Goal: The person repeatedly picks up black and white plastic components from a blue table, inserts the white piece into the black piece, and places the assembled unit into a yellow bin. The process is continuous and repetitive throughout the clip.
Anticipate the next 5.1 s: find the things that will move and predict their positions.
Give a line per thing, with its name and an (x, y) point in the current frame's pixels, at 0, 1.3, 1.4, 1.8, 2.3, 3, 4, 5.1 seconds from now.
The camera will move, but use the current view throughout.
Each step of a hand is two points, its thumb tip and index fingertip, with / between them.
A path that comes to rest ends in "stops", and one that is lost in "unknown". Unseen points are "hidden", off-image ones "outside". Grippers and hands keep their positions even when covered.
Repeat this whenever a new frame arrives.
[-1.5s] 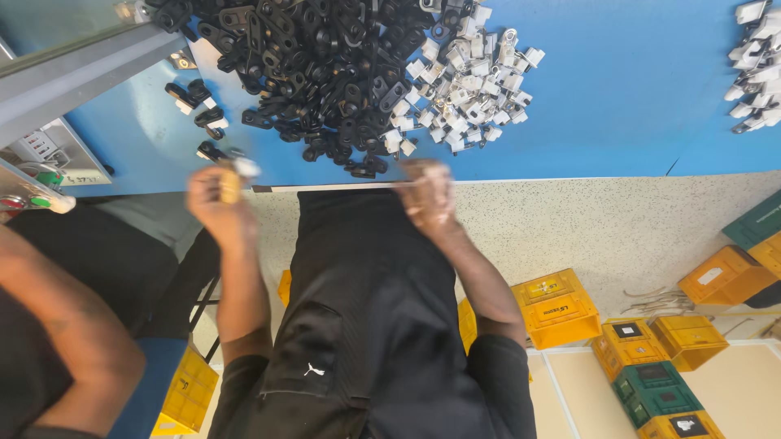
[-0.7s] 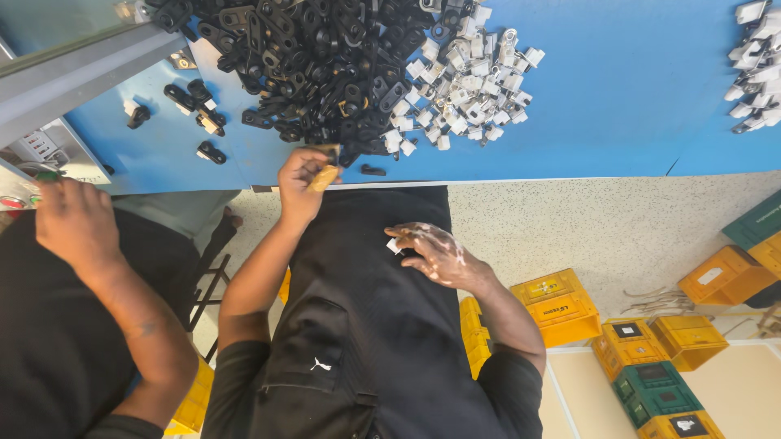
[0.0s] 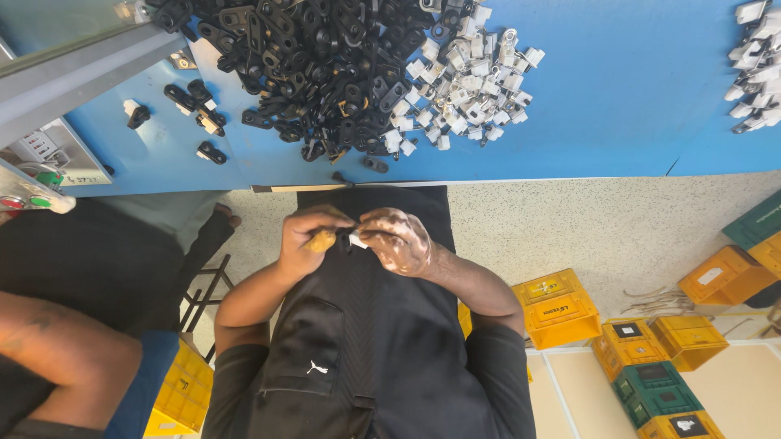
black oval plastic piece: (343, 240) (336, 259) (340, 249) (344, 261) (345, 264) (324, 268) (328, 266) (157, 158)
white plastic clip piece: (358, 240) (345, 266) (346, 261) (356, 264) (344, 271) (326, 280) (335, 279) (160, 168)
left hand: (341, 231)/(349, 220) (340, 264)/(333, 255) (337, 260)/(329, 243) (331, 265)/(327, 251) (335, 273)/(322, 254) (334, 273)/(311, 266) (320, 273)/(312, 259) (322, 191)/(316, 176)
right hand: (367, 234)/(367, 234) (347, 260)/(350, 258) (349, 257)/(361, 268) (354, 258)/(369, 254) (347, 272)/(349, 265) (335, 268)/(338, 268) (336, 270)/(349, 268) (414, 216)/(414, 211)

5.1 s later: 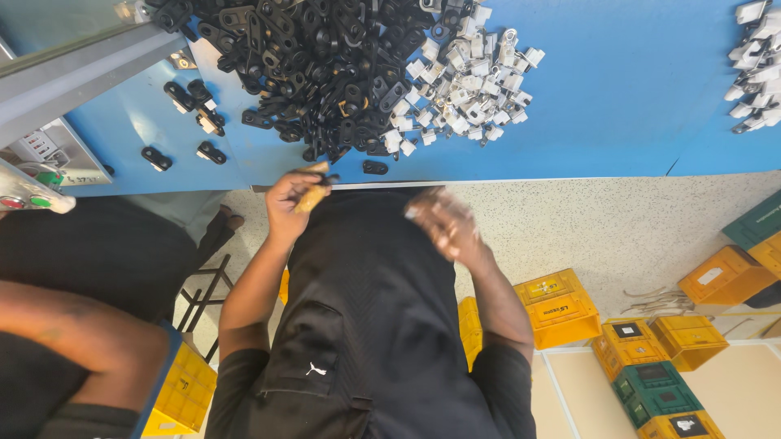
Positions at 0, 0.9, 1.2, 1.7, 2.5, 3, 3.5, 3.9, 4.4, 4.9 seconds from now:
black oval plastic piece: (327, 182) (341, 246) (330, 259) (341, 268) (337, 280) (337, 285) (337, 288) (351, 268) (356, 271) (353, 276)
white plastic clip piece: (412, 212) (351, 246) (349, 257) (346, 277) (344, 281) (343, 287) (342, 294) (360, 281) (368, 279) (362, 287)
left hand: (322, 190)/(316, 175) (336, 241)/(341, 226) (333, 253)/(347, 242) (339, 283)/(337, 265) (342, 291)/(338, 267) (342, 295)/(337, 270) (340, 293)/(334, 279) (354, 281)/(345, 259) (348, 291)/(332, 269) (349, 292)/(330, 285)
right hand: (414, 215)/(414, 210) (356, 244)/(366, 244) (349, 270)/(354, 271) (344, 270)/(365, 278) (350, 287)/(353, 283) (359, 300)/(350, 291) (344, 287)/(351, 287) (350, 284)/(365, 280) (356, 287)/(371, 271) (351, 295)/(366, 283)

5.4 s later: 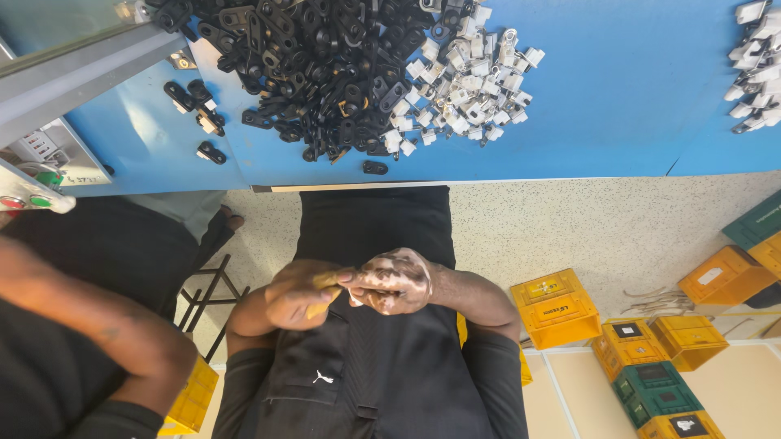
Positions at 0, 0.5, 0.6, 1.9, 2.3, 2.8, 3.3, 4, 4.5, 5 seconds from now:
black oval plastic piece: hidden hidden hidden (338, 249) (348, 249) (336, 226) (137, 131) (135, 141) hidden hidden
white plastic clip piece: (356, 294) (343, 299) (350, 297) (342, 265) (332, 255) (328, 227) (136, 126) hidden hidden hidden
black oval plastic piece: (375, 167) (375, 167) (375, 167) (375, 167) (375, 167) (375, 167) (375, 167) (364, 219) (349, 241) (354, 247)
white plastic clip piece: hidden hidden hidden hidden hidden hidden (430, 137) (382, 219) (359, 241) (365, 249)
left hand: (342, 296)/(329, 288) (332, 298)/(314, 291) (341, 303)/(323, 275) (325, 255)/(335, 237) (308, 254)/(329, 242) (329, 236)/(323, 216) (326, 194)/(325, 178) (362, 219)/(364, 202) (346, 234)/(360, 227) (360, 247)/(358, 247)
right hand: (358, 298)/(364, 282) (344, 287)/(377, 295) (349, 284)/(376, 291) (342, 272)/(347, 253) (353, 255)/(348, 236) (355, 228)/(353, 215) (426, 147)/(426, 137) (383, 224)/(383, 209) (366, 255)/(368, 246) (363, 242)/(369, 237)

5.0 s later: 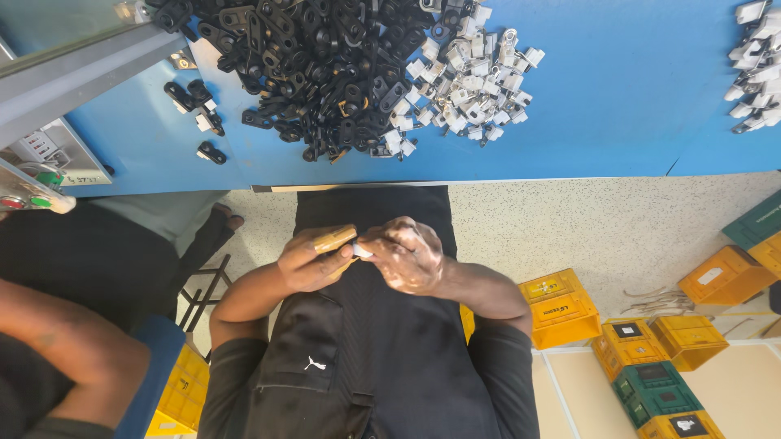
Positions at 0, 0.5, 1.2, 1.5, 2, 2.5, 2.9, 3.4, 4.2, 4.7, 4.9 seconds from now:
black oval plastic piece: (350, 248) (360, 243) (356, 263) (341, 262) (341, 269) (342, 276) (307, 190) (140, 140) (140, 140) (140, 140) hidden
white plastic clip piece: (361, 250) (368, 249) (357, 272) (352, 282) (352, 288) (353, 283) (317, 199) (143, 132) (143, 132) (143, 132) hidden
black oval plastic piece: hidden hidden hidden hidden hidden hidden hidden hidden (341, 199) (341, 251) (338, 262)
white plastic clip piece: hidden hidden hidden hidden hidden hidden hidden (402, 152) (387, 232) (350, 248) (351, 249)
left hand: (357, 248)/(355, 247) (360, 252)/(355, 222) (345, 279)/(333, 271) (339, 276)/(324, 250) (346, 285)/(324, 264) (337, 287)/(328, 275) (299, 201)/(292, 192) (340, 172)/(330, 156) (328, 211)/(329, 190) (334, 247)/(345, 234) (343, 251)/(345, 239)
right hand: (359, 243)/(365, 237) (363, 263)/(363, 228) (354, 283)/(366, 267) (353, 276)/(352, 260) (338, 287)/(375, 283) (345, 280)/(381, 279) (354, 220)/(354, 199) (404, 153)/(413, 135) (385, 239)/(379, 224) (354, 258)/(364, 254) (358, 264)/(355, 259)

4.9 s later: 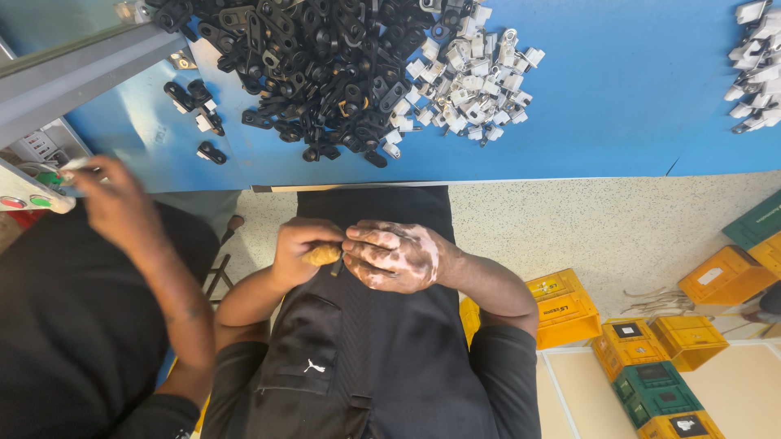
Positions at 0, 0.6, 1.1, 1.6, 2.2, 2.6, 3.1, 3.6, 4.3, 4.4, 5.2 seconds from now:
black oval plastic piece: (338, 262) (348, 242) (351, 257) (358, 255) (358, 274) (350, 280) (223, 155) (124, 101) (116, 105) (116, 105) hidden
white plastic clip piece: (351, 249) (354, 250) (362, 265) (360, 280) (357, 298) (356, 294) (234, 161) (127, 99) (113, 114) (113, 114) hidden
black oval plastic piece: hidden hidden hidden hidden hidden hidden hidden (373, 158) (358, 195) (357, 204) (365, 228)
white plastic clip piece: hidden hidden hidden hidden hidden hidden hidden (417, 152) (432, 215) (442, 211) (388, 232)
left hand: (343, 252)/(345, 240) (343, 257)/(332, 231) (345, 266)/(332, 249) (344, 286)/(328, 269) (343, 299)/(333, 267) (343, 303)/(336, 267) (238, 165)/(221, 161) (374, 166)/(369, 150) (344, 209)/(349, 182) (346, 206)/(354, 185) (354, 225)/(364, 213)
right hand: (358, 264)/(354, 260) (353, 248)/(368, 257) (356, 272)/(364, 260) (353, 265)/(365, 262) (353, 282)/(374, 292) (351, 283)/(366, 285) (408, 158)/(408, 152) (423, 161)/(423, 152) (427, 224)/(430, 207) (440, 218)/(445, 207) (384, 237)/(392, 223)

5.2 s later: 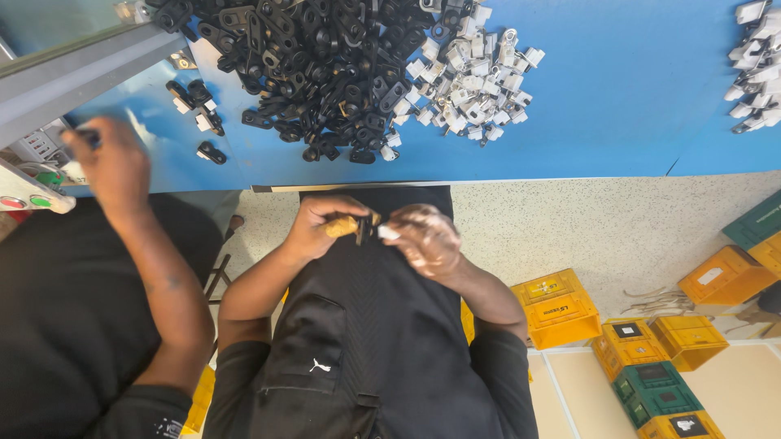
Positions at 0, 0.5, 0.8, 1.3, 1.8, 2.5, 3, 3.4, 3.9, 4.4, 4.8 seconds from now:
black oval plastic piece: (364, 228) (357, 250) (350, 258) (363, 259) (367, 257) (347, 261) (303, 187) (192, 150) (171, 129) stops
white plastic clip piece: (387, 232) (360, 254) (359, 265) (375, 263) (365, 269) (351, 279) (314, 197) (196, 153) (160, 126) (160, 126) hidden
black oval plastic piece: hidden hidden hidden hidden hidden hidden hidden hidden (351, 195) (343, 240) (336, 262)
white plastic clip piece: hidden hidden hidden hidden hidden (388, 153) (388, 153) (388, 150) (395, 161) (353, 241) hidden
left hand: (352, 225)/(363, 213) (354, 262)/(354, 245) (352, 262)/(346, 249) (354, 277)/(344, 250) (357, 275)/(341, 258) (346, 277)/(330, 262) (289, 203)/(285, 192) (341, 179)/(330, 163) (343, 205)/(345, 183) (336, 243)/(347, 226) (339, 251)/(346, 240)
right hand: (383, 237)/(391, 223) (362, 252)/(372, 256) (360, 259)/(379, 258) (365, 266)/(388, 257) (361, 267)/(369, 262) (346, 271)/(374, 272) (362, 213)/(370, 184) (389, 155)/(396, 142) (398, 168)/(392, 158) (360, 244)/(365, 240) (359, 270)/(354, 265)

